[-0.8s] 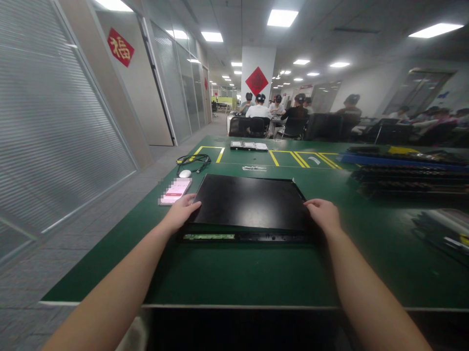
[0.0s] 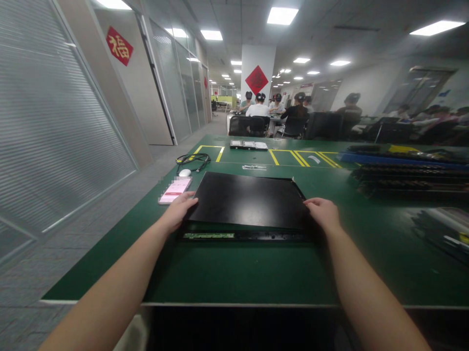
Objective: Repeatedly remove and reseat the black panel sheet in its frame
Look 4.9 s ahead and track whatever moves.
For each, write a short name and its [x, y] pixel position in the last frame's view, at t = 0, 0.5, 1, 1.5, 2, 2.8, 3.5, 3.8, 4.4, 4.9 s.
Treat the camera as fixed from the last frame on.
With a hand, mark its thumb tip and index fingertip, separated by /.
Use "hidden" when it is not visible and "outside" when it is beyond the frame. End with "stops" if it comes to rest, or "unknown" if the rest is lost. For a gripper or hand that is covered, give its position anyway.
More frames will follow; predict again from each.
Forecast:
left hand: [201, 201]/[200, 194] [198, 198]/[200, 193] [197, 199]/[202, 191] [197, 199]/[201, 191] [196, 200]/[201, 191] [199, 198]/[200, 191] [193, 201]/[195, 202] [192, 204]/[193, 204] [201, 202]/[197, 203] [202, 205]/[197, 204]

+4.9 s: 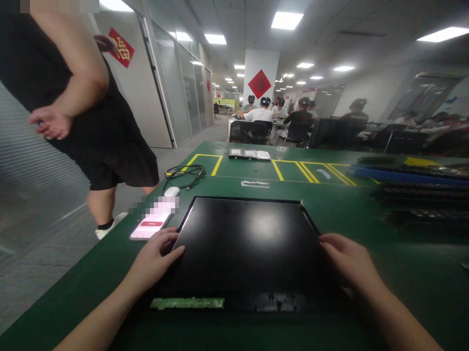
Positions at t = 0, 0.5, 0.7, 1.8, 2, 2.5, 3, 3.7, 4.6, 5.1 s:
left hand: [186, 245]/[182, 238] [185, 239]/[182, 239] [185, 242]/[183, 240] [183, 245]/[184, 241] [183, 250]/[185, 234] [176, 306]/[195, 248] [181, 311]/[200, 247] [182, 310]/[196, 244] [179, 284]/[194, 246] [179, 283]/[198, 255]
right hand: [323, 243]/[318, 243] [323, 244]/[317, 244] [322, 244]/[319, 245] [322, 245]/[318, 246] [322, 246]/[318, 246] [322, 247]/[317, 247] [321, 247]/[317, 247] [321, 246]/[317, 247] [316, 250]/[310, 245] [314, 253]/[306, 245]

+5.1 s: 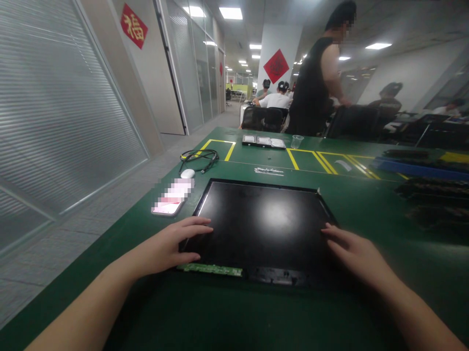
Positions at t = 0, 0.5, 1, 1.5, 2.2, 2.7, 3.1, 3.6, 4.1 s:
left hand: [197, 254]/[214, 232] [198, 253]/[213, 232] [200, 231]/[203, 220] [196, 229]/[201, 217] [192, 230]/[200, 220] [192, 231]/[199, 221] [193, 230]/[200, 222] [193, 231]/[200, 222] [192, 230]/[198, 219]
right hand: [330, 241]/[320, 233] [330, 241]/[320, 233] [326, 241]/[319, 227] [334, 235]/[328, 226] [339, 242]/[334, 234] [345, 243]/[335, 234] stops

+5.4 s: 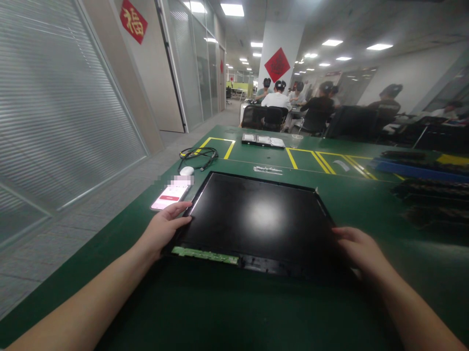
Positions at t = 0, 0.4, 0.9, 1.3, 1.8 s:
left hand: [194, 218]/[192, 204] [198, 216]/[195, 200] [201, 219]/[199, 202] [201, 215]/[199, 199] [198, 214]/[196, 189]
right hand: [339, 242]/[330, 231] [338, 242]/[330, 232] [338, 241]/[329, 231] [334, 238]/[328, 231] [334, 225]/[330, 222]

